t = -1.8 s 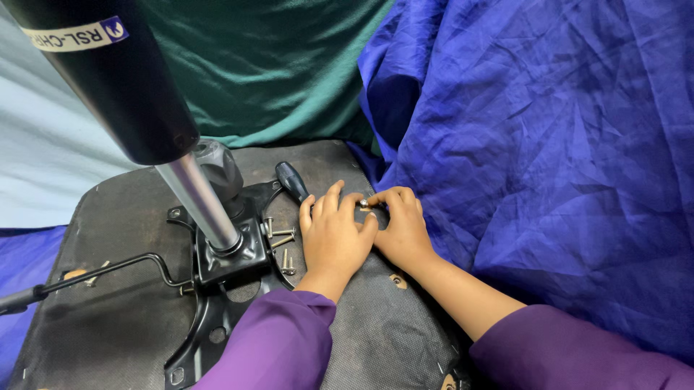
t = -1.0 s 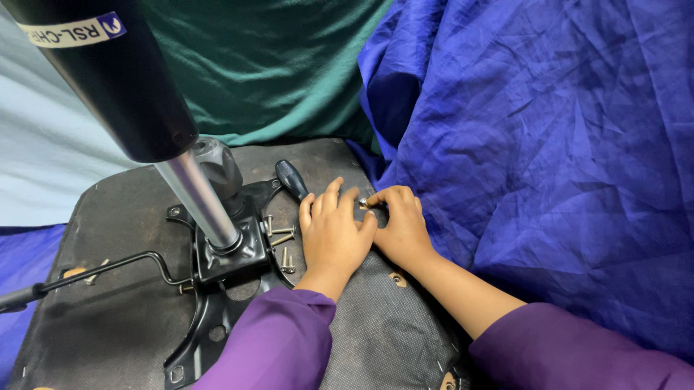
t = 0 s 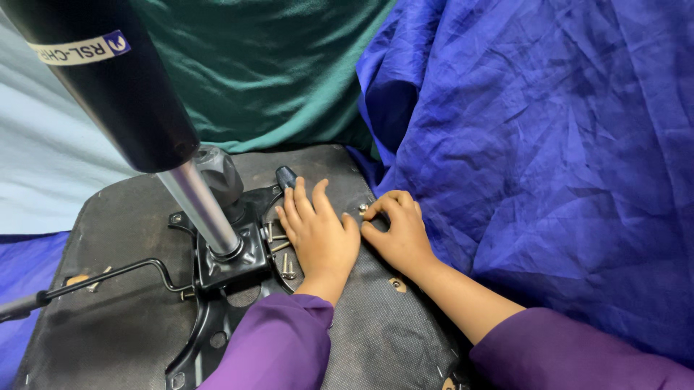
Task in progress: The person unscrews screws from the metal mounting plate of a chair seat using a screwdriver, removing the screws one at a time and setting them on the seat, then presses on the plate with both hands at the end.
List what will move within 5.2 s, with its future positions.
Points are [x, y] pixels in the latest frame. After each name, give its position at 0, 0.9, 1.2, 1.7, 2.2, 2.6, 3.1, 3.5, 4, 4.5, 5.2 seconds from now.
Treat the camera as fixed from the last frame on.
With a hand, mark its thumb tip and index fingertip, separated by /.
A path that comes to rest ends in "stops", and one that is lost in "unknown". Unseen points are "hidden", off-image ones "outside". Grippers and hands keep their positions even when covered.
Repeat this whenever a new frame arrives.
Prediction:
black-handled screwdriver: [288, 182] [314, 183] [353, 174] [387, 167] [402, 155] [412, 156] [388, 168] [387, 169] [393, 149] [390, 141] [373, 141]
left hand: [343, 215]/[320, 182] [323, 214]/[331, 194] [356, 201]/[354, 175] [378, 204]/[377, 185] [385, 228]/[360, 162] [401, 256]/[358, 209] [368, 247]/[328, 188] [373, 233]/[364, 177] [375, 230]/[372, 207] [374, 231]/[365, 207] [373, 229]/[367, 210]
right hand: [366, 226]/[370, 214] [340, 193]/[356, 173] [359, 148]/[358, 142] [381, 136]/[409, 112] [400, 122]/[402, 125] [401, 124]/[410, 126] [358, 156]/[372, 160] [355, 161]/[368, 166] [384, 143]/[402, 111] [382, 141]/[410, 108] [366, 143]/[388, 104]

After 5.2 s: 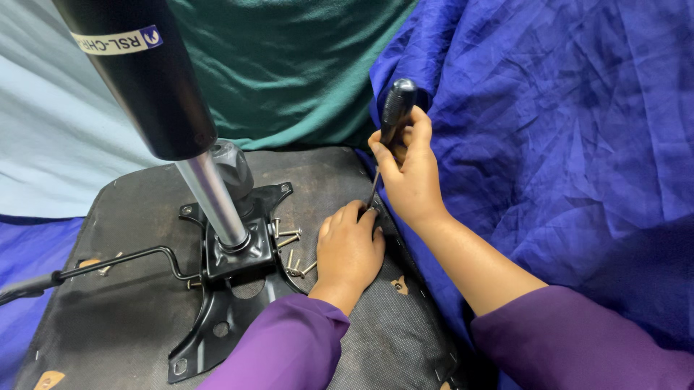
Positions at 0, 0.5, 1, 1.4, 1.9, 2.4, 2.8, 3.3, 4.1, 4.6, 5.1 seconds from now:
right hand: [377, 144]/[400, 107] [362, 154]/[372, 140] [368, 152]/[382, 145] [359, 147]/[368, 130] [380, 143]/[381, 129] [371, 142]/[372, 137] [364, 156]/[392, 145] [376, 151]/[383, 129] [378, 152]/[385, 134] [379, 155]/[380, 142] [371, 159]/[386, 148]

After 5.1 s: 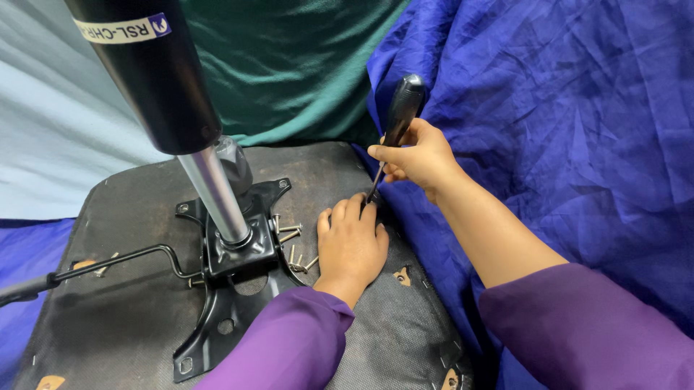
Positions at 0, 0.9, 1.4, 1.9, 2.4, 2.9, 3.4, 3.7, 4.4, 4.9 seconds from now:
black-handled screwdriver: [391, 139] [388, 134] [380, 129] [371, 130] [368, 118] [332, 183] [305, 209] stops
left hand: [381, 227]/[371, 204] [381, 227]/[373, 205] [381, 225]/[372, 203] [383, 224]/[373, 202] [382, 226]/[372, 204] [398, 245]/[395, 237] [400, 237]/[394, 208] [388, 230]/[375, 200] [384, 235]/[368, 188] [381, 236]/[364, 186]
right hand: [372, 152]/[387, 142] [377, 144]/[387, 133] [370, 144]/[382, 128] [364, 148]/[373, 136] [358, 123]/[372, 108] [334, 190]/[333, 167] [304, 210]/[296, 199] [373, 191]/[370, 186] [378, 202]/[378, 203] [378, 206]/[375, 200]

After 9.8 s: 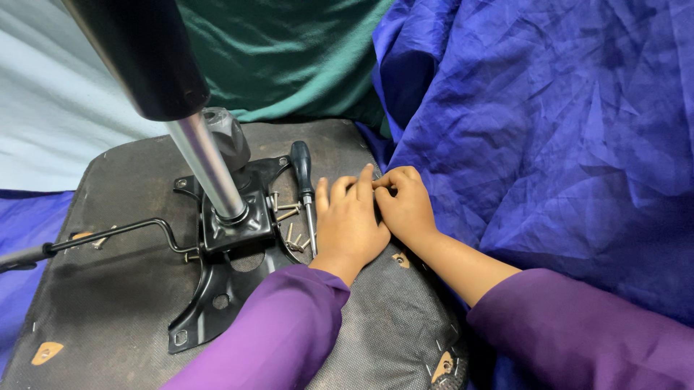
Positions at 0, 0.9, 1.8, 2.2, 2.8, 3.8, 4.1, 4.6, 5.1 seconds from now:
left hand: [381, 214]/[367, 167] [380, 214]/[361, 163] [372, 200]/[348, 151] [369, 201]/[343, 153] [375, 203]/[346, 156] stops
right hand: [379, 189]/[376, 184] [382, 189]/[375, 183] [370, 185]/[371, 180] [361, 186]/[376, 184] [366, 188]/[377, 183] stops

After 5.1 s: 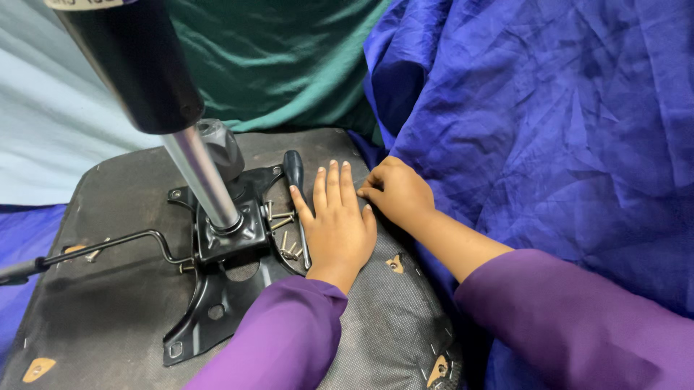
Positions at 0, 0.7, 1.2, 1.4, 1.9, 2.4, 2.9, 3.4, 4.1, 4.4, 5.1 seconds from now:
black-handled screwdriver: [296, 195] [296, 195] [296, 195] [296, 195] [296, 195] [296, 195] [288, 162] [293, 164] [374, 207] [380, 205] [385, 204]
left hand: [367, 208]/[343, 165] [367, 211]/[342, 168] [366, 212]/[342, 169] [366, 213]/[341, 170] [366, 213]/[341, 169] [362, 212]/[343, 168] [332, 214]/[324, 178] [313, 213]/[328, 182] [353, 211]/[348, 163] [315, 225]/[308, 197] [298, 228]/[300, 214]
right hand: [363, 193]/[370, 189] [363, 195]/[363, 188] [363, 190]/[373, 188] [362, 191]/[372, 186] [367, 192]/[370, 191] [371, 191]/[372, 188] [338, 212]/[345, 198] [339, 200]/[339, 204] [377, 182]/[362, 192] [382, 180]/[369, 188] [391, 179]/[374, 189]

